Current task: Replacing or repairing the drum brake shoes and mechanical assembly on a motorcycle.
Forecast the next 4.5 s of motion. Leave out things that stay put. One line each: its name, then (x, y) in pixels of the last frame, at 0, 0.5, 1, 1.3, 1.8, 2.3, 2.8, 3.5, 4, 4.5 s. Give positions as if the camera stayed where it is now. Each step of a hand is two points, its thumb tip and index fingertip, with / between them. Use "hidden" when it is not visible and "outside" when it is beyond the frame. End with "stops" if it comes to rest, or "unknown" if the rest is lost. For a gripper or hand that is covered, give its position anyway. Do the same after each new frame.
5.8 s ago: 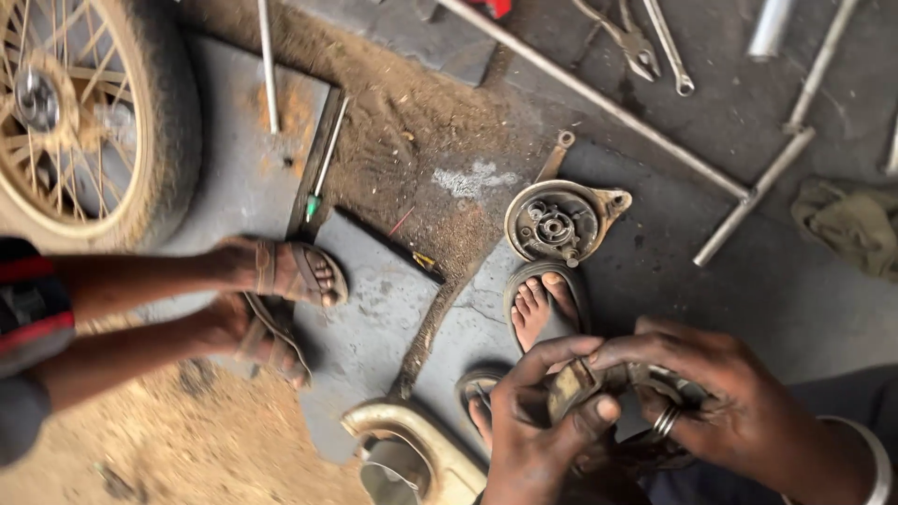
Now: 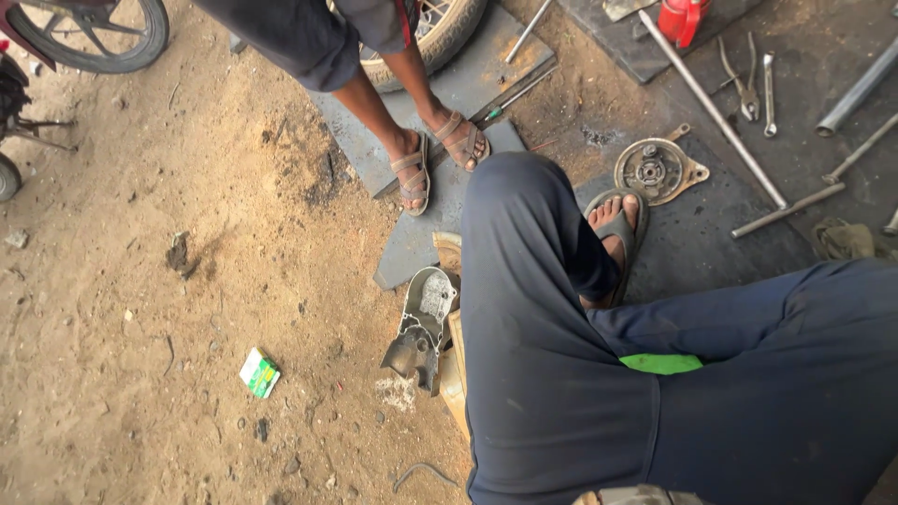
ring-shaped brake shoe pair: (638, 497) (637, 447) (743, 470) (705, 200) (668, 162) (682, 154) (689, 151) (610, 267) (646, 306) (653, 200)
left hand: (427, 441)/(428, 437) (481, 200)/(480, 201) (661, 482)/(657, 445) (706, 187)/(720, 164) (662, 149)/(650, 139) (671, 141)/(669, 124) (680, 135)/(672, 100) (604, 249)/(594, 223) (631, 293)/(630, 268) (630, 187)/(634, 172)

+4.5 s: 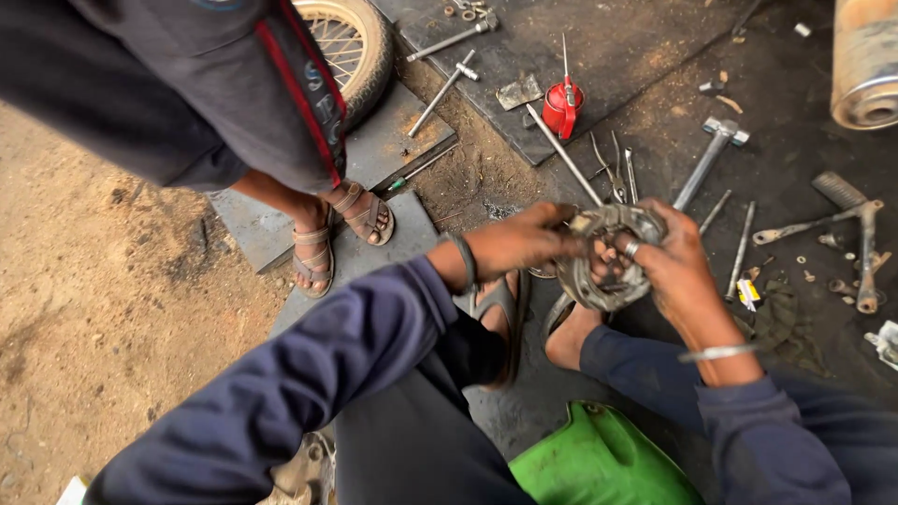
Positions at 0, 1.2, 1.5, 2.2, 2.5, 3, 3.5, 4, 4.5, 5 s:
ring-shaped brake shoe pair: (612, 257) (569, 230) (566, 224) (557, 230) (557, 226) (557, 220) (561, 222) (552, 222) (542, 228) (553, 247)
left hand: (594, 246)/(590, 225) (555, 209)/(555, 223) (554, 205)/(556, 221) (558, 221)/(541, 234) (555, 215)/(538, 230) (555, 210)/(542, 223) (555, 213)/(545, 220) (553, 214)/(542, 220) (545, 227)/(537, 231) (549, 250)/(534, 248)
right hand: (617, 238)/(618, 220) (578, 226)/(581, 238) (570, 208)/(572, 217) (560, 208)/(562, 217) (559, 204)/(561, 214) (560, 198)/(563, 208) (562, 201)/(564, 213) (556, 206)/(556, 220) (543, 204)/(548, 217) (554, 219)/(562, 226)

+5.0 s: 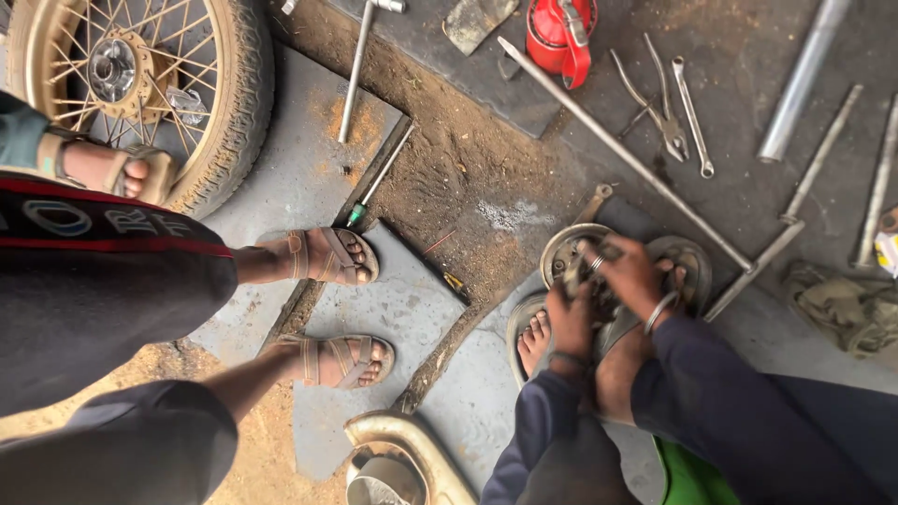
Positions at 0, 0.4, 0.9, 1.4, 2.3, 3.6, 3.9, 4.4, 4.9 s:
ring-shaped brake shoe pair: (586, 288) (601, 311) (627, 303) (637, 292) (633, 287) (581, 218) (564, 240) (566, 256) (564, 265)
left hand: (581, 291)/(557, 281) (590, 322)/(580, 298) (609, 299)/(615, 294) (622, 296)/(621, 289) (605, 271)/(609, 272) (537, 238)/(554, 231) (518, 246)/(523, 232) (553, 254)/(544, 235) (553, 255)/(539, 246)
right hand: (579, 256)/(590, 251) (598, 280)/(598, 283) (636, 298)/(633, 290) (648, 301)/(628, 272) (639, 260)/(625, 254) (607, 220)/(617, 195) (583, 254)/(603, 224) (591, 257)/(584, 224) (588, 255)/(589, 228)

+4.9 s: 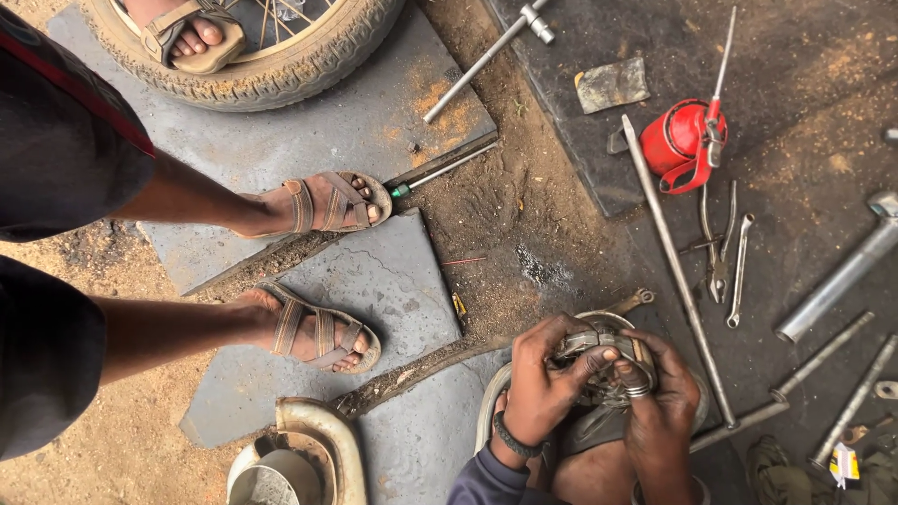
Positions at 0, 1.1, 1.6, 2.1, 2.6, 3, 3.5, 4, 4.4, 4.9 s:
ring-shaped brake shoe pair: (600, 362) (607, 360) (621, 398) (621, 394) (622, 389) (678, 436) (655, 434) (657, 437) (653, 432) (627, 407)
round brake backing plate with lever: (596, 341) (596, 341) (596, 341) (596, 341) (596, 341) (609, 355) (596, 360) (591, 356) (594, 356) (613, 359)
left hand: (613, 353)/(595, 334) (535, 325)/(551, 321) (609, 372)/(604, 373) (620, 381)/(610, 374) (611, 367)/(606, 364) (626, 314)/(610, 307) (609, 316)/(621, 304) (605, 317)/(624, 311) (612, 316)/(624, 309) (606, 386)/(593, 375)
right hand: (619, 361)/(628, 335) (646, 381)/(642, 348) (635, 381)/(629, 370) (629, 381)/(622, 367) (627, 375)/(617, 362) (695, 423)/(680, 407) (673, 421)/(658, 402) (677, 422)/(660, 407) (670, 417)/(655, 400) (639, 391)/(628, 378)

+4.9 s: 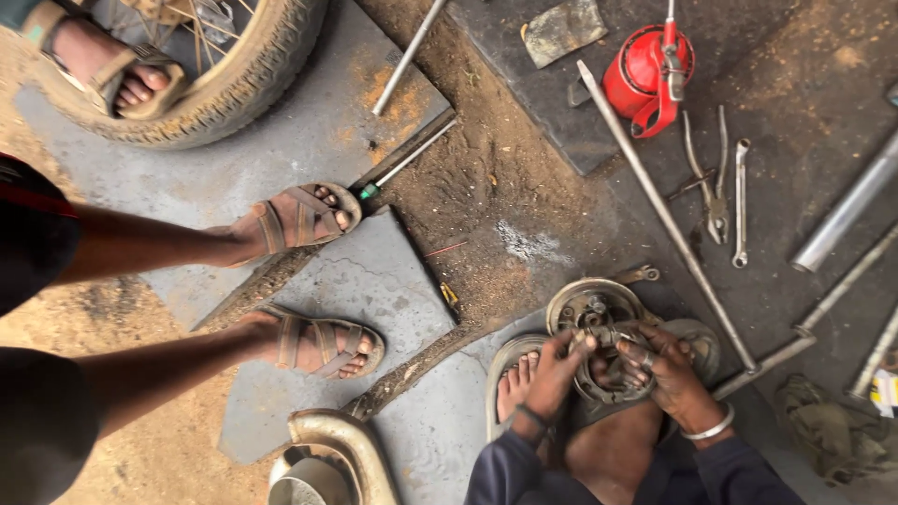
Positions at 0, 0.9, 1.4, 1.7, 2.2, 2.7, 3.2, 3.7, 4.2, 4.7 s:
ring-shaped brake shoe pair: (613, 363) (669, 372) (672, 375) (672, 373) (671, 371) (606, 353) (600, 357) (606, 358) (586, 358) (592, 340)
left hand: (587, 346)/(576, 334) (601, 325)/(610, 295) (623, 286)/(620, 269) (606, 279)/(612, 269) (603, 269)/(601, 260) (584, 330)/(580, 331) (590, 334)/(584, 334) (590, 337)/(583, 339) (573, 341)/(569, 341) (571, 315)/(570, 323)
right hand: (624, 346)/(614, 331) (689, 351)/(683, 353) (694, 357)/(693, 366) (691, 354)/(687, 360) (684, 353)/(676, 351) (616, 333)/(609, 321) (613, 340)/(607, 325) (615, 343)/(610, 327) (599, 343)/(592, 326) (608, 332)/(598, 303)

